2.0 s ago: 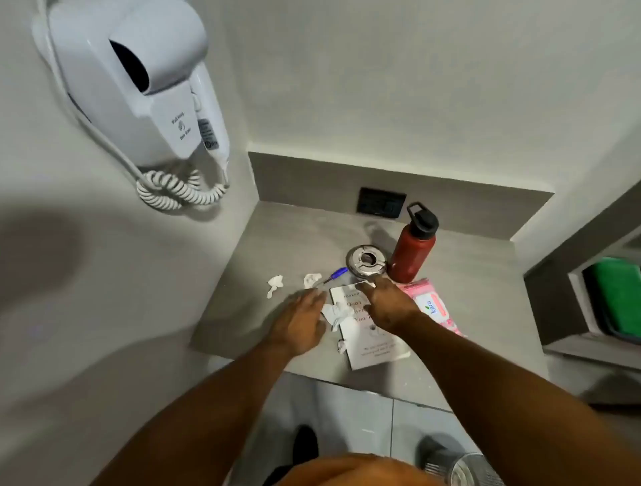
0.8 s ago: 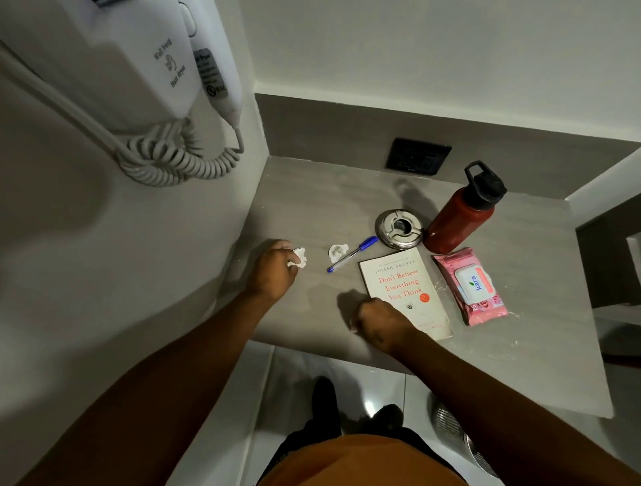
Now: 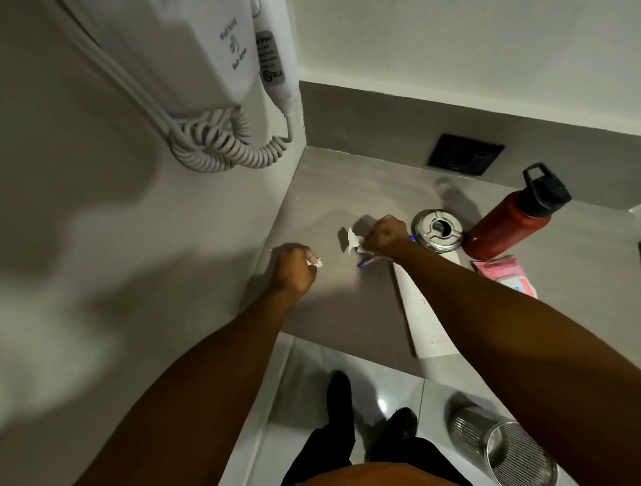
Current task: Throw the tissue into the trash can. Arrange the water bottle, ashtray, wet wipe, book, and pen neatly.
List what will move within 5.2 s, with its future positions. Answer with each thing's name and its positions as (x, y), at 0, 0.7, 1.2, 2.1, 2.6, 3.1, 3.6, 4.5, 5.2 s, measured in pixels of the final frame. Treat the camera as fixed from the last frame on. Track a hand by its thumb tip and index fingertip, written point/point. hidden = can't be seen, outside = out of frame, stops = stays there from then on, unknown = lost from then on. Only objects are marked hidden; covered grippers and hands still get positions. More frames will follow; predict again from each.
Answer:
crumpled white tissue: (316, 263) (546, 306) outside hidden hidden hidden hidden hidden hidden
crumpled white tissue: (354, 240) (568, 317) outside hidden hidden hidden hidden hidden hidden
red water bottle: (513, 218) (513, 218) (513, 218) (513, 218) (513, 218) (511, 216) (514, 176) (323, 132) (321, 136)
left hand: (312, 265)/(314, 264) (538, 310)/(548, 311) outside outside outside (518, 248)/(503, 220) (536, 196)/(515, 152) (338, 138)/(326, 116) (425, 212)/(415, 201)
right hand: (358, 244)/(371, 236) (573, 336)/(579, 336) outside outside outside (533, 245)/(546, 215) (555, 171)/(542, 157) (344, 119)/(331, 112) (459, 222)/(466, 216)

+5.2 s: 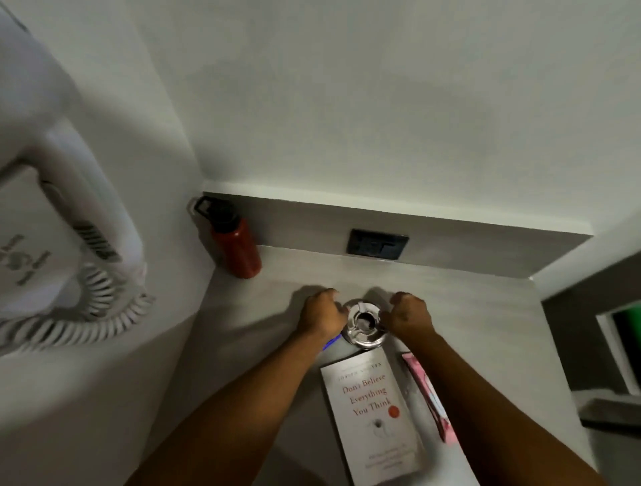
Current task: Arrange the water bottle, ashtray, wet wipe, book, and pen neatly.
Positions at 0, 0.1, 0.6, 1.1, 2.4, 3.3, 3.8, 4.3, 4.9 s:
round metal ashtray: (365, 324) (367, 324) (316, 273) (293, 271) stops
pink wet wipe pack: (429, 397) (429, 397) hidden hidden (382, 332) (256, 308) stops
white paperback book: (373, 416) (373, 416) (373, 416) (373, 416) (373, 416) (373, 416) (371, 412) (352, 406) (213, 392)
left hand: (347, 308)/(338, 295) (357, 315)/(350, 304) (299, 275)/(295, 263) (280, 279)/(276, 269) (365, 344)/(376, 309) (241, 323)/(241, 284) (354, 428)/(334, 424) (326, 420)/(319, 406) (223, 411)/(176, 374)
right hand: (381, 316)/(388, 307) (382, 324)/(388, 320) (330, 273)/(332, 263) (313, 264)/(314, 260) (379, 364)/(398, 319) (262, 327)/(265, 291) (386, 408)/(390, 380) (375, 424)/(375, 408) (240, 397)/(236, 399)

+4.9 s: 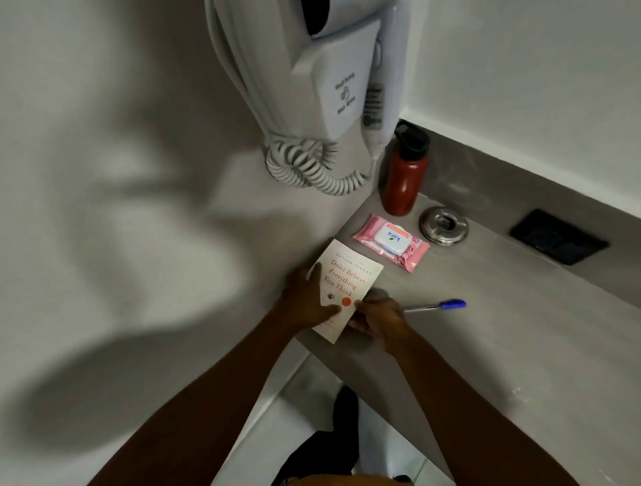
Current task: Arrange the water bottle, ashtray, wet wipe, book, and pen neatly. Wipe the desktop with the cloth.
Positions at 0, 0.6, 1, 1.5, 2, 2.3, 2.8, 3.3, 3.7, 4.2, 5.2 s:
blue capped pen: (435, 307) (435, 307) (432, 306) (417, 290) (327, 282) (333, 271) (337, 283) stops
green cloth: hidden hidden hidden hidden hidden hidden outside outside outside outside (491, 342)
left hand: (340, 306)/(315, 261) (340, 306)/(336, 276) (402, 321)/(402, 312) (390, 306)/(387, 297) (311, 301)/(307, 294) (341, 295)/(334, 271) (604, 360)/(631, 332) outside outside outside (466, 314)/(487, 313)
right hand: (357, 303)/(355, 302) (365, 301)/(365, 297) (458, 313)/(463, 303) (433, 290)/(431, 275) (338, 270)/(335, 267) (355, 272)/(349, 261) (629, 393)/outside outside outside outside (504, 393)/(507, 355)

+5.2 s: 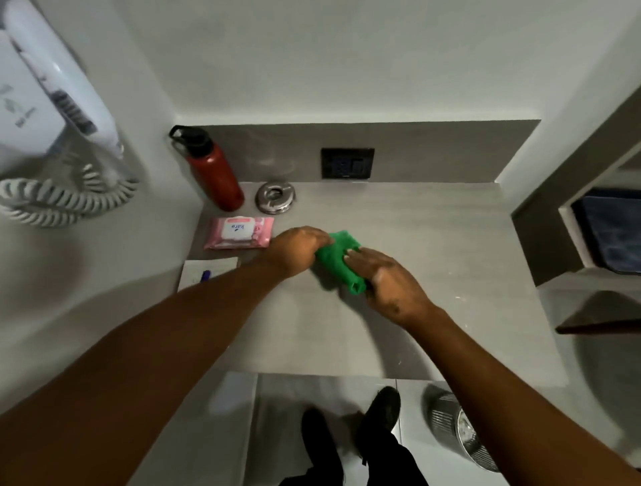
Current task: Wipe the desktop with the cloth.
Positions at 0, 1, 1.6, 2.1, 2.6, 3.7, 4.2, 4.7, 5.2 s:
green cloth: (342, 261) (365, 285) (361, 297) (409, 280) (489, 293) (496, 305) (459, 241) (466, 211) (418, 214)
left hand: (315, 251)/(330, 242) (295, 289)/(288, 261) (294, 291)/(287, 264) (317, 301)/(310, 273) (324, 301)/(315, 275) (345, 299)/(332, 273) (345, 300)/(333, 273) (346, 301)/(335, 273) (344, 306)/(335, 277)
right hand: (362, 288)/(349, 260) (335, 281)/(345, 258) (328, 295)/(339, 271) (374, 275)/(386, 255) (457, 280)/(469, 265) (468, 294)/(472, 274) (440, 243)/(433, 225) (438, 190)/(463, 189) (392, 208)/(407, 192)

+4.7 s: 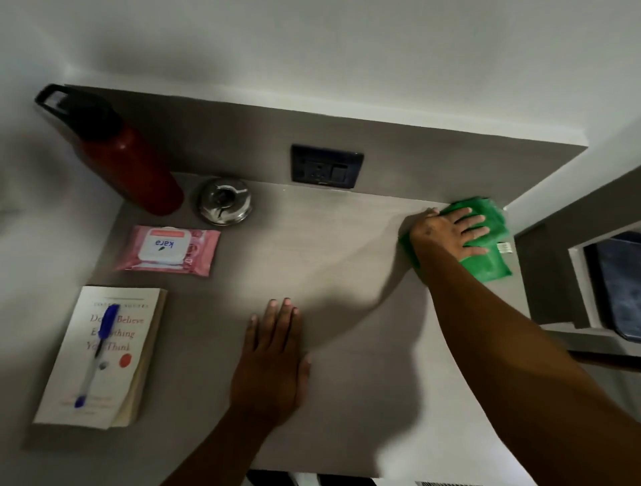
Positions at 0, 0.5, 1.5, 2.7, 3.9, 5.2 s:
green cloth: (466, 240) (409, 240) (324, 228) (310, 376) (276, 352) (519, 437)
left hand: (306, 357)/(295, 315) (302, 363)/(295, 319) (269, 372)/(262, 325) (233, 371)/(228, 330) (287, 366)/(293, 328) (285, 371)/(273, 325)
right hand: (436, 213)/(467, 214) (378, 231)/(399, 211) (278, 226)/(302, 203) (290, 387)/(297, 349) (398, 355)/(409, 325) (495, 431)/(532, 415)

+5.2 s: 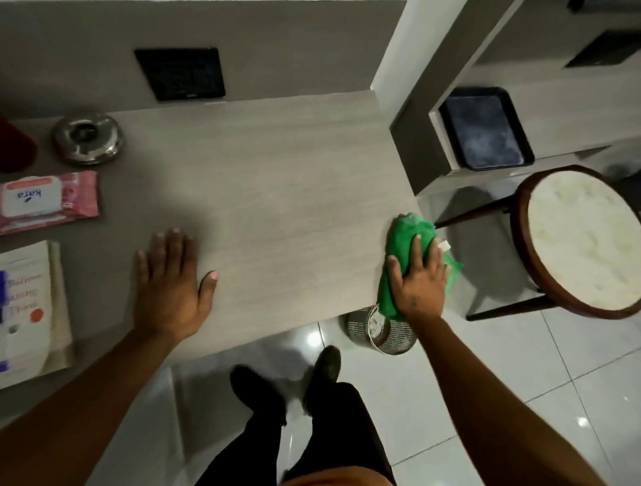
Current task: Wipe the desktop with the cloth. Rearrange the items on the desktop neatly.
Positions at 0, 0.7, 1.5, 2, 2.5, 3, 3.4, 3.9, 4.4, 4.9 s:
round metal ashtray: (87, 138) (87, 138) (87, 138) (87, 138) (87, 138) (87, 138) (87, 138) (98, 140) (267, 128) (358, 121)
green cloth: (417, 265) (366, 127) (325, 229) (418, 172) (480, 133) stops
left hand: (212, 273)/(188, 243) (271, 229)/(245, 198) (318, 221)/(284, 192) (418, 148)/(412, 129) (474, 115)/(470, 93) (428, 132)/(434, 96) (238, 135)/(222, 89) (76, 148)/(58, 125) (249, 123)/(245, 111) (353, 121)/(348, 104)
right hand: (392, 259)/(417, 241) (350, 108)/(372, 93) (324, 270)/(363, 251) (434, 209)/(442, 196) (500, 148)/(508, 143) (435, 123)/(449, 90) (243, 141)/(246, 87) (103, 147)/(106, 128) (284, 129)/(283, 120) (376, 119)/(377, 114)

